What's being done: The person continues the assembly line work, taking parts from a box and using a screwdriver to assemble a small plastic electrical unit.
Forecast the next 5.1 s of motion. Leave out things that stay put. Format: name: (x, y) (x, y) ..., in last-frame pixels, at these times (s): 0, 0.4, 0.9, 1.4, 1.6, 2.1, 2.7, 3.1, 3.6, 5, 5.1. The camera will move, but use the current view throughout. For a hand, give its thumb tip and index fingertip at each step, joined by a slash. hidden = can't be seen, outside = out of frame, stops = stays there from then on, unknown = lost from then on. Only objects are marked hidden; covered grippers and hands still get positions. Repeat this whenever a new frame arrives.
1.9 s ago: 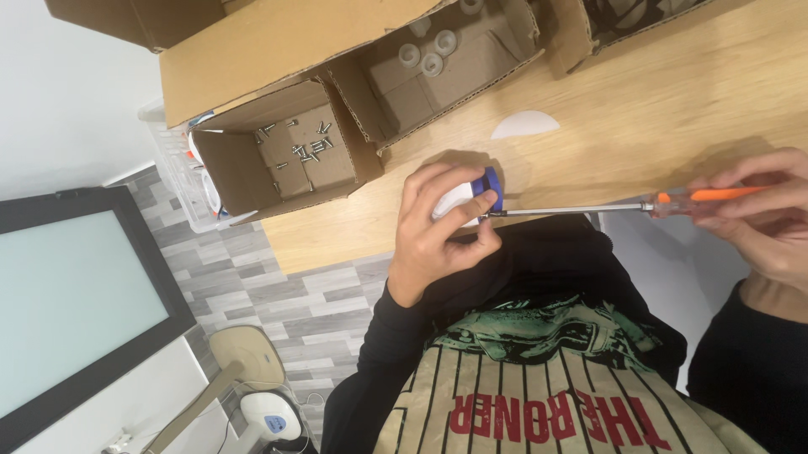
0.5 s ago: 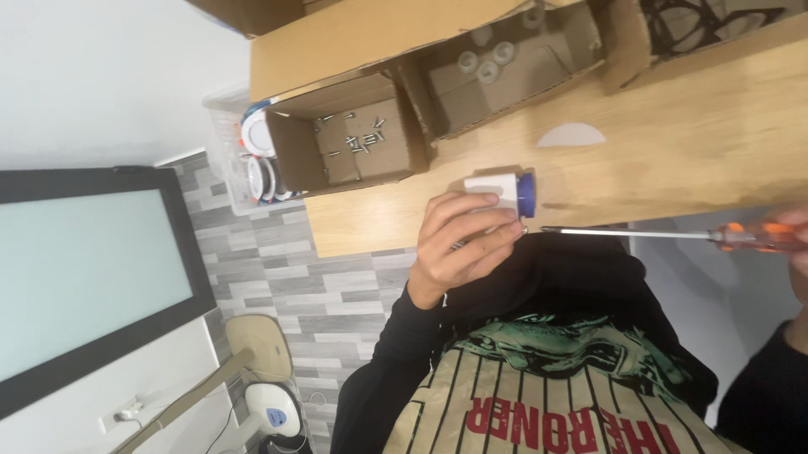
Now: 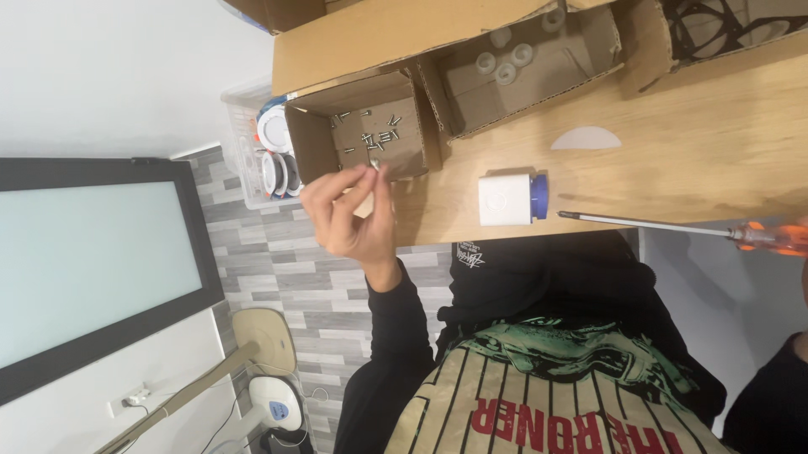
orange-handled screwdriver: hidden hidden (738, 226) (725, 230) (721, 232) (718, 232) (704, 240) (704, 234) (701, 237) (698, 232) (697, 231)
small silver screw: hidden hidden hidden (544, 211) (542, 214) (540, 215) (540, 217) (541, 218) (543, 216) (563, 212) (561, 210)
left hand: (382, 163)/(377, 172) (450, 221)/(441, 210) (544, 227)/(518, 175) (546, 217)/(522, 206) (546, 218)/(523, 207) (540, 213)/(539, 203) (534, 210)/(544, 202) (536, 211)/(545, 202) stops

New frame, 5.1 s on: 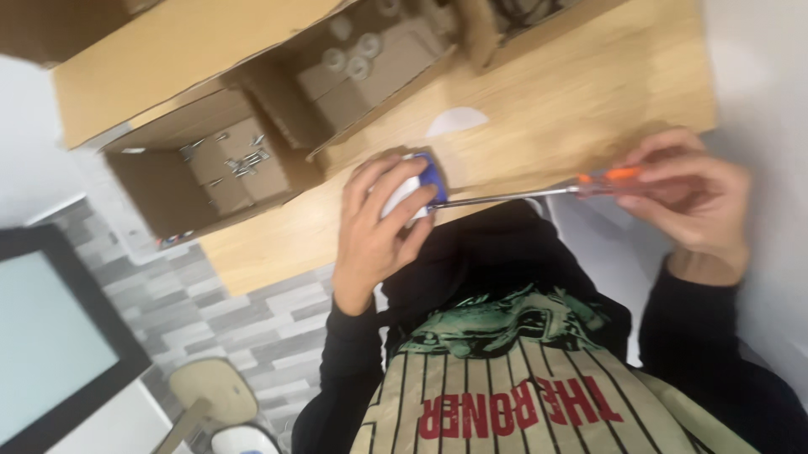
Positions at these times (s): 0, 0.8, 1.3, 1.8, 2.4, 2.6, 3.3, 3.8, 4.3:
small silver screw: (432, 208) (424, 211) (427, 209) (431, 212) (431, 213) (432, 213) (430, 216) (426, 227) (433, 217)
right hand: (621, 204)/(635, 177) (625, 201)/(637, 173) (622, 189)/(629, 175) (631, 185)/(619, 151) (618, 194)/(629, 183) (634, 179)/(620, 155) (635, 195)/(665, 210) (657, 179)/(648, 168) (638, 189)/(644, 198)

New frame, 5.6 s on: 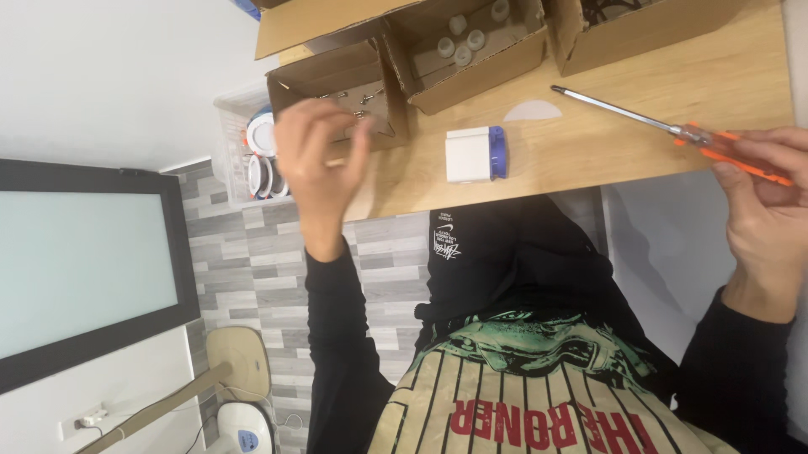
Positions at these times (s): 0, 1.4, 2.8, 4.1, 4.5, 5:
orange-handled screwdriver: (682, 132) (657, 124) (657, 124) (619, 116) (718, 43) outside
blue socket with hinged lid and black back: (497, 153) (486, 164) outside outside outside outside
white plastic socket housing: (468, 154) (496, 169) (486, 160) stops
left hand: (371, 117)/(358, 123) (504, 205)/(508, 149) (293, 115)/outside outside outside outside
right hand: (718, 152)/(738, 144) (530, 155)/(524, 124) outside (624, 125)/(618, 113) (744, 60)/(703, 43) outside/(599, 15)

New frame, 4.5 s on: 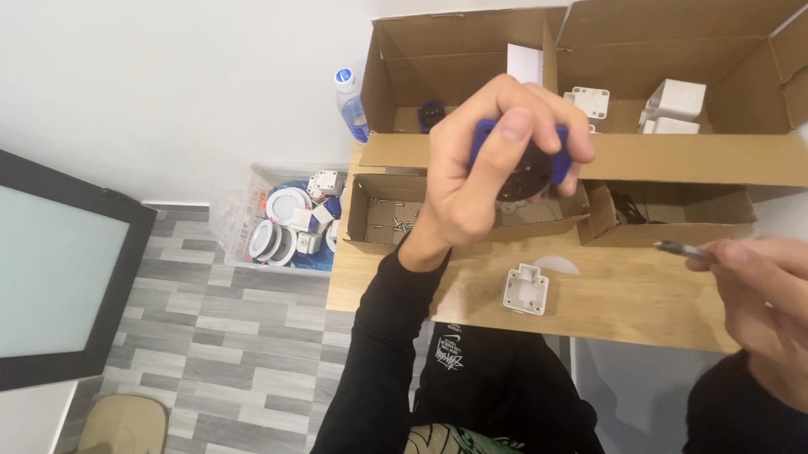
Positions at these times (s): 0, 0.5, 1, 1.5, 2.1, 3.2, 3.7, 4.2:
orange-handled screwdriver: (707, 257) (620, 190) (622, 177) (618, 188) (629, 189) (607, 197) (595, 197) (599, 175)
blue socket with hinged lid and black back: (524, 160) (501, 150) (509, 131) (508, 148) (508, 149) (482, 156) (496, 150) (500, 126)
left hand: (522, 119)/(543, 153) (499, 115)/(520, 150) (512, 90)/(527, 133) (516, 114)/(535, 142) (503, 113)/(530, 148) (481, 127)/(506, 150) (483, 108)/(516, 145) (482, 76)/(515, 114)
right hand: (725, 274)/(698, 255) (631, 195)/(669, 229) (644, 177)/(597, 174) (670, 188)/(601, 179) (651, 192)/(598, 183) (646, 191)/(586, 187) (622, 187)/(568, 183) (603, 177)/(555, 168)

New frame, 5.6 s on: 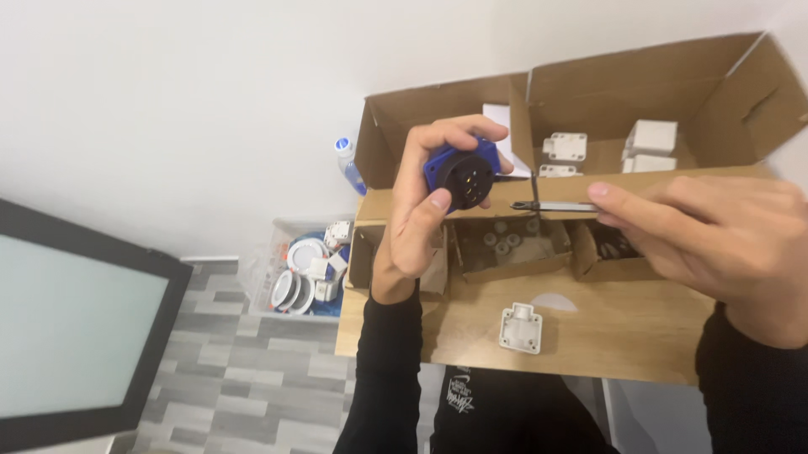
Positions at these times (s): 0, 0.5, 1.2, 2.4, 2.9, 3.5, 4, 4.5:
orange-handled screwdriver: (606, 208) (609, 188) (627, 239) (648, 199) (663, 180) (644, 210) (636, 215) (624, 218)
blue socket with hinged lid and black back: (462, 174) (485, 170) (539, 192) (544, 199) (542, 205) (539, 200) (544, 200) (545, 196)
left hand: (446, 192)/(471, 151) (510, 213)/(481, 123) (559, 219)/(564, 141) (520, 176)/(580, 129) (507, 173)/(591, 154) (514, 167)/(585, 143) (525, 169)/(583, 145) (531, 178)/(579, 135)
right hand: (605, 206)/(599, 187) (612, 186)/(603, 169) (579, 249)/(591, 182) (616, 241)/(573, 175) (644, 202)/(598, 191) (583, 242)/(581, 175) (551, 237)/(573, 183) (543, 233)/(566, 181)

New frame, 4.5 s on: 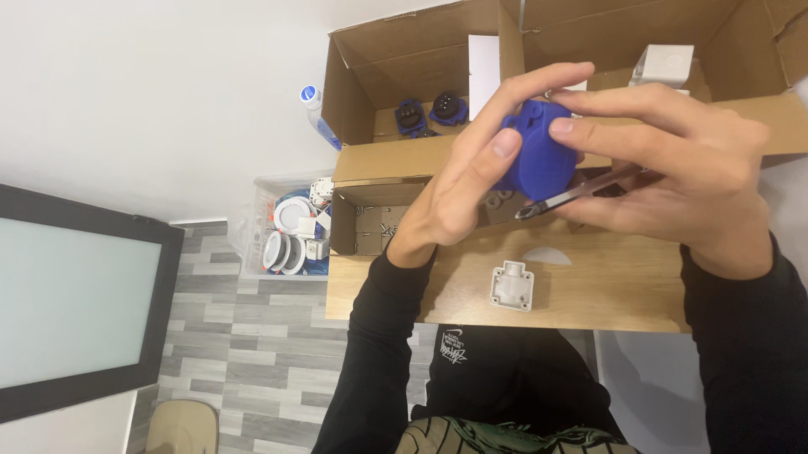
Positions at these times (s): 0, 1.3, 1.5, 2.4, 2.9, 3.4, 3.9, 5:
orange-handled screwdriver: (627, 172) (679, 166) (665, 164) (682, 164) (677, 165) (691, 153) (690, 166) (688, 165)
blue socket with hinged lid and black back: (537, 150) (545, 145) (545, 142) (564, 116) (546, 115) (548, 118) (552, 127) (554, 135)
left hand: (517, 134)/(580, 71) (577, 184)/(553, 97) (562, 159)/(561, 97) (556, 156)/(543, 69) (521, 140)/(536, 64) (526, 143)/(534, 80) (552, 175)/(539, 72) (559, 193)/(539, 93)
right hand: (534, 191)/(561, 129) (617, 139)/(603, 76) (590, 132)/(594, 92) (602, 126)/(627, 78) (583, 131)/(603, 115) (614, 130)/(624, 65) (596, 146)/(625, 100) (588, 153)/(613, 107)

